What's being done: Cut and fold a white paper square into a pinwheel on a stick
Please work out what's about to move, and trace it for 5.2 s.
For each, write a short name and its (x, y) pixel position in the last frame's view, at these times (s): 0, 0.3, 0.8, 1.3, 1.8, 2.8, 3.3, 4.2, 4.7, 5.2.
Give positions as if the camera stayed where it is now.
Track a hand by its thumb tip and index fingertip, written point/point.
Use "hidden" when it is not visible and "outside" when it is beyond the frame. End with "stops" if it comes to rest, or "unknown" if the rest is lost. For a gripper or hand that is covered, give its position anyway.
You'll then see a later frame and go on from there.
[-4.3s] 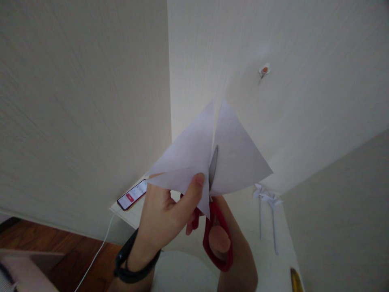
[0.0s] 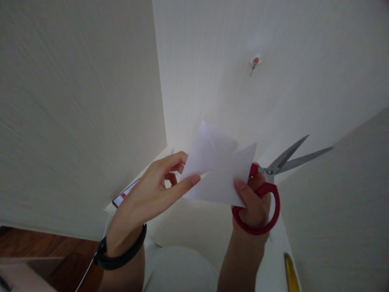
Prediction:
white paper square: (218, 165) (237, 158) (225, 153) (202, 125) (185, 117) (195, 120) (195, 120) (195, 120) (196, 120) (191, 121)
red-handled scissors: (267, 175) (280, 183) (263, 183) (238, 178) (201, 199) (200, 193) (200, 193) (201, 191) (202, 192) (199, 194)
left hand: (199, 174)/(199, 177) (211, 196)/(208, 199) (215, 186)/(210, 207) (190, 160)/(193, 179) (176, 155)/(180, 177) (178, 157)/(179, 181) (178, 158)/(179, 183) stops
right hand: (232, 177)/(242, 169) (241, 174)/(252, 171) (227, 174)/(240, 172) (236, 180)/(218, 176) (207, 224)/(186, 200) (215, 210)/(186, 200) (214, 209)/(189, 200) (204, 199)/(188, 198) (204, 200)/(190, 200) (198, 208)/(188, 201)

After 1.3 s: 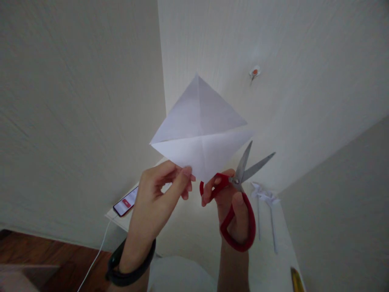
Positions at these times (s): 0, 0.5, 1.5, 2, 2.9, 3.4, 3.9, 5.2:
white paper square: (201, 134) (185, 127) (194, 130) (195, 130) (195, 130) (195, 130) (191, 131) (198, 135)
red-handled scissors: (236, 187) (199, 207) (198, 201) stops
left hand: (189, 168)/(192, 187) (176, 163)/(180, 184) (178, 165)/(178, 188) (178, 166)/(178, 191) (179, 165)/(179, 192) (178, 166)/(178, 193) (179, 167)/(177, 193) (185, 168)/(183, 194)
right hand: (234, 189)/(217, 184) (204, 233)/(185, 208) (211, 219)/(185, 208) (211, 218)/(188, 208) (202, 207)/(187, 206) (201, 209)/(189, 208) (196, 216)/(187, 209) (198, 216)/(183, 199)

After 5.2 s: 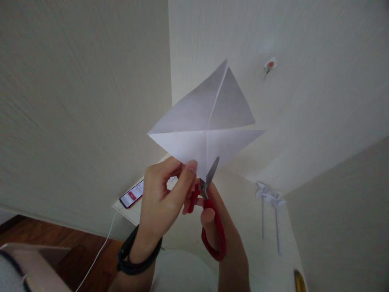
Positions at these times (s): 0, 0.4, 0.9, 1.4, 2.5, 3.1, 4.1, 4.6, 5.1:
right hand: (205, 213)/(189, 195) (205, 221)/(188, 195) (203, 217)/(187, 197) (202, 217)/(187, 197) (205, 217)/(187, 198) (208, 220)/(188, 198) (205, 218)/(189, 200) (205, 218)/(191, 202) (202, 211)/(189, 201)

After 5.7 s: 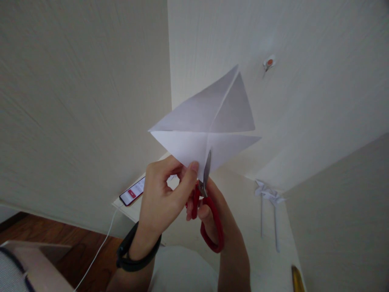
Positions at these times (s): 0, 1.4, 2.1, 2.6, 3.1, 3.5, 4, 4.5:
left hand: (193, 164)/(190, 187) (199, 165)/(195, 191) (202, 165)/(197, 188) (203, 166)/(197, 191) (202, 166)/(197, 191) (202, 166)/(195, 191) (200, 167)/(195, 189) (200, 167)/(195, 189)
right hand: (200, 212)/(190, 198) (206, 224)/(187, 194) (191, 194)/(188, 190) (191, 192)/(191, 193) (192, 193)/(193, 195) (195, 193)/(195, 197) stops

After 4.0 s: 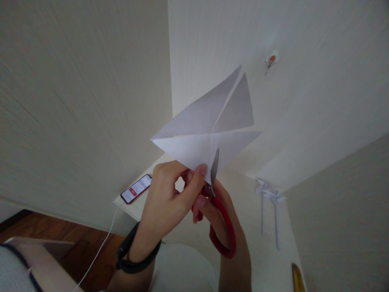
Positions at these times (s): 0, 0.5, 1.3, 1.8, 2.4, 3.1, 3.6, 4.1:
white paper square: (210, 132) (211, 133) (212, 133) (212, 133) (212, 133) (212, 134) (217, 141) (213, 140)
left hand: (202, 167)/(197, 189) (202, 168)/(197, 189) (201, 167)/(197, 191) (201, 167)/(197, 191) (201, 167)/(197, 189) (203, 168)/(198, 194) (208, 172)/(201, 201) (203, 170)/(198, 198)
right hand: (195, 193)/(196, 197) (194, 193)/(197, 199) (193, 191)/(196, 199) (193, 192)/(196, 198) (193, 191)/(195, 198) (199, 202)/(192, 192) (213, 217)/(190, 190) (205, 212)/(188, 187)

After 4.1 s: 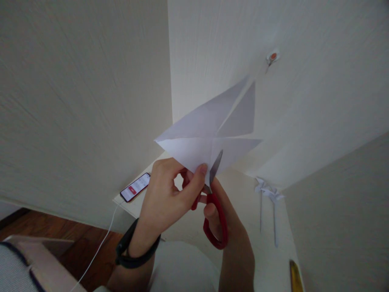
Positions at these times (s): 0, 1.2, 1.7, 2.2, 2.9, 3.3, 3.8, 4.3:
right hand: (205, 207)/(189, 183) (203, 204)/(192, 191) (202, 204)/(190, 188) (208, 205)/(188, 186) (207, 204)/(188, 181) (211, 205)/(187, 178) (210, 206)/(187, 176) (210, 204)/(190, 177)

